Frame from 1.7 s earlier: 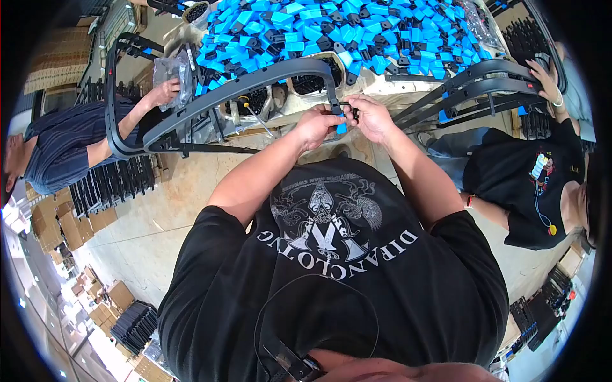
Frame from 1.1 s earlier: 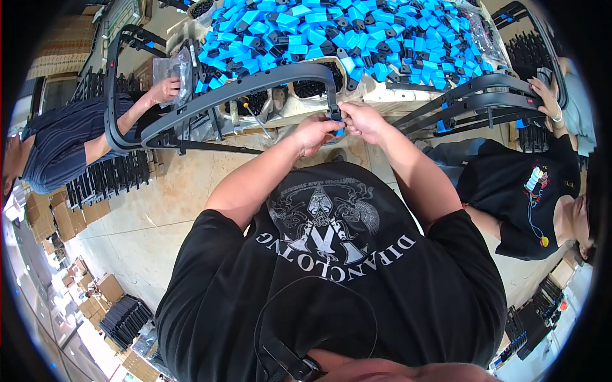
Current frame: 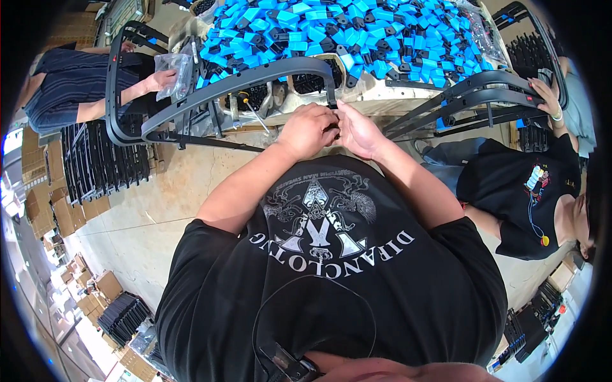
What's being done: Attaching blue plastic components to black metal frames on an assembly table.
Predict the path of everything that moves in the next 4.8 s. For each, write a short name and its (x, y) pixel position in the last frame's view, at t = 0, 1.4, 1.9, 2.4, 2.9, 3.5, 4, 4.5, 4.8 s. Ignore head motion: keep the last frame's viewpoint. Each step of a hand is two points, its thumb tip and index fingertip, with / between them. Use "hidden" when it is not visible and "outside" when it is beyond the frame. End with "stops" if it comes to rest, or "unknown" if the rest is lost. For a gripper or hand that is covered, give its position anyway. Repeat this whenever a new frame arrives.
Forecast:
left hand: (334, 132)/(335, 124) (321, 103)/(323, 115) (323, 104)/(325, 116) (325, 104)/(325, 112) (324, 104)/(325, 116) (325, 104)/(327, 114) (326, 107)/(322, 108) (325, 103)/(326, 116) (323, 105)/(321, 110)
right hand: (340, 101)/(319, 113) (337, 108)/(343, 105) stops

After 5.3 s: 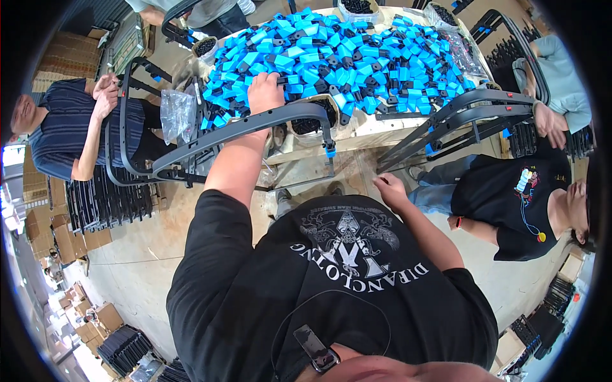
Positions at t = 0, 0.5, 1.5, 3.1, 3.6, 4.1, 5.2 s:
blue and black plastic clip: hidden (295, 177) (208, 204) (202, 190) (202, 192) (200, 190) (198, 188)
left hand: (279, 87)/(277, 76) (290, 165)/(280, 169) (200, 211)/(197, 203) (189, 183)/(192, 182) (190, 181)/(193, 185) (197, 195)/(194, 182) (194, 199)/(192, 192)
right hand: (374, 179)/(376, 183) (314, 179)/(319, 171) (211, 193)/(194, 197) (199, 198)/(205, 188) (202, 196)/(204, 191) (202, 193)/(203, 190) (199, 190)/(196, 194)

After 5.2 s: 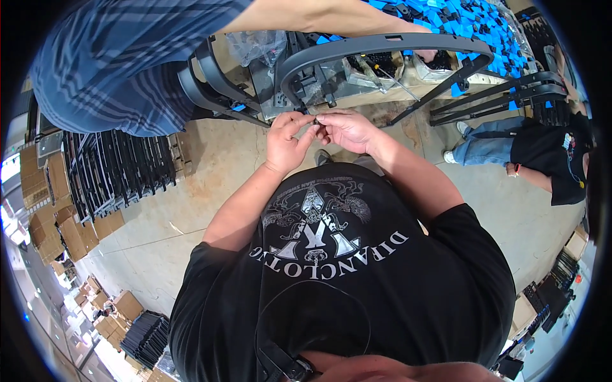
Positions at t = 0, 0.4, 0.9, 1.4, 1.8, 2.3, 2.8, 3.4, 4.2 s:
yellow-and-black T-handle driver: (382, 72) (382, 72) (382, 72) (382, 72) (382, 72) (382, 72) (384, 74) (387, 77) (282, 133)
metal ratchet wrench: (326, 91) hidden hidden hidden hidden hidden hidden (396, 103) (370, 125)
left hand: (315, 129)/(312, 119) (297, 115)/(292, 117) (297, 115)/(292, 119) (296, 114)/(291, 120) (296, 113)/(291, 120) (296, 113)/(290, 120) (295, 114)/(290, 119) (300, 119)/(291, 124) (288, 131)/(280, 124)
right hand: (322, 116)/(315, 122) (310, 109)/(307, 109) (306, 104)/(310, 116) (306, 104)/(307, 115) (305, 101)/(308, 108) (304, 101)/(306, 108) (348, 77)/(362, 67) (389, 92)/(385, 90) (364, 136)/(365, 133)

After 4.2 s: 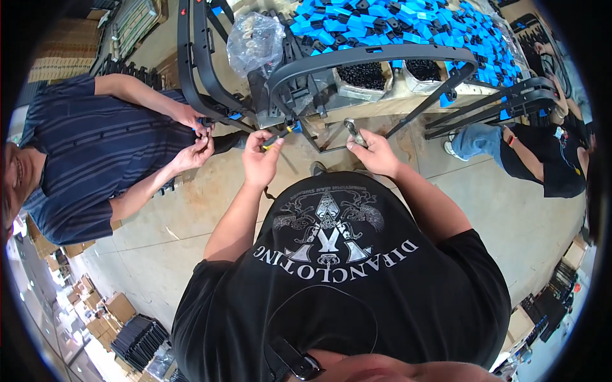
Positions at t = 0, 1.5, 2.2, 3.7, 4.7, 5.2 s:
metal ratchet wrench: (356, 135) (344, 137) (340, 141) (304, 156) stops
left hand: (279, 139)/(272, 133) (280, 121)/(274, 120) (285, 121)/(274, 123) (277, 119)/(276, 124) stops
right hand: (351, 145)/(352, 142) (340, 146)/(342, 144) (328, 139)/(327, 141) (298, 145)/(302, 148) (296, 142)/(299, 149) (294, 139)/(299, 143)

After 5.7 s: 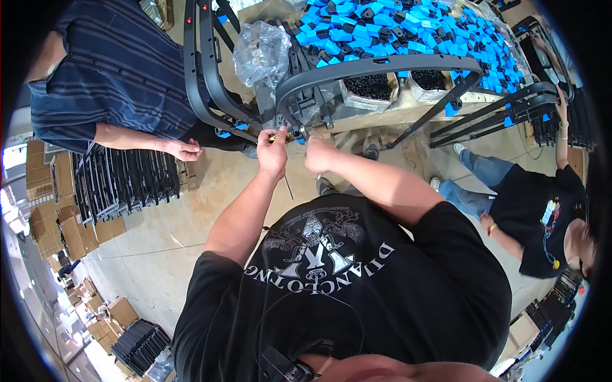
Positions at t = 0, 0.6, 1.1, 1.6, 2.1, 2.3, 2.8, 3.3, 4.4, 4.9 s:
yellow-and-black T-handle driver: (276, 139) (276, 139) (274, 140) (277, 137) (265, 153) (312, 156) (445, 125) (469, 108) (459, 103) (453, 103)
metal ratchet wrench: (310, 145) (313, 162) (313, 159) (312, 157) (401, 155) (412, 159) (433, 136) (431, 124) (443, 104) (445, 126)
left hand: (281, 129)/(278, 135) (283, 128)/(281, 134) (288, 145)/(264, 136) (293, 147)/(290, 151) (276, 149)/(274, 154) (312, 165)/(310, 159) (427, 130)/(424, 130) (441, 112)/(429, 102) (455, 114)/(455, 121) (454, 124)/(451, 129)
right hand: (306, 155)/(311, 153) (302, 160)/(309, 162) (303, 167)/(317, 150) (304, 165)/(313, 155) (391, 164)/(389, 161) (405, 161)/(412, 152) (441, 126)/(427, 123) (469, 105)/(465, 106) (462, 94)/(457, 107) (457, 96)/(451, 106)

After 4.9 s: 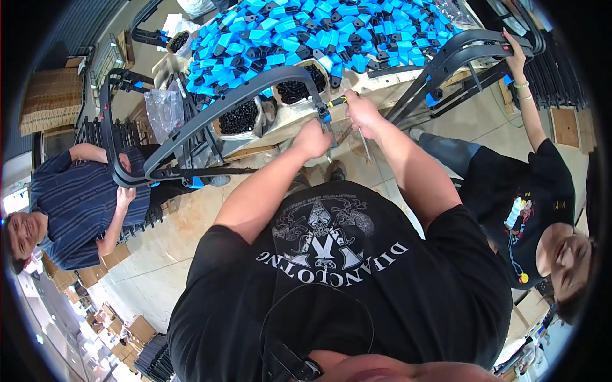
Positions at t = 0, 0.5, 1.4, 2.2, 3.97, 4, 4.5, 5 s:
yellow-and-black T-handle driver: (344, 101) (352, 99) (351, 99) (350, 101) (306, 157) (290, 150) (251, 120) (251, 120)
metal ratchet wrench: (324, 136) (328, 124) (331, 139) (329, 133) (240, 173) (241, 175) hidden hidden
left hand: (335, 130)/(336, 136) (331, 119)/(335, 125) (336, 133)/(336, 138) (334, 125)/(331, 132) (245, 166)/(239, 159) (246, 175)/(242, 169) (205, 185)/(199, 182) (202, 169)/(194, 171)
right hand: (346, 92)/(344, 106) (335, 103)/(343, 113) (334, 102)/(344, 111) (335, 101)/(344, 107) (306, 150)/(304, 147) (288, 145)/(286, 141) (302, 138)/(310, 134) (326, 107)/(348, 101)

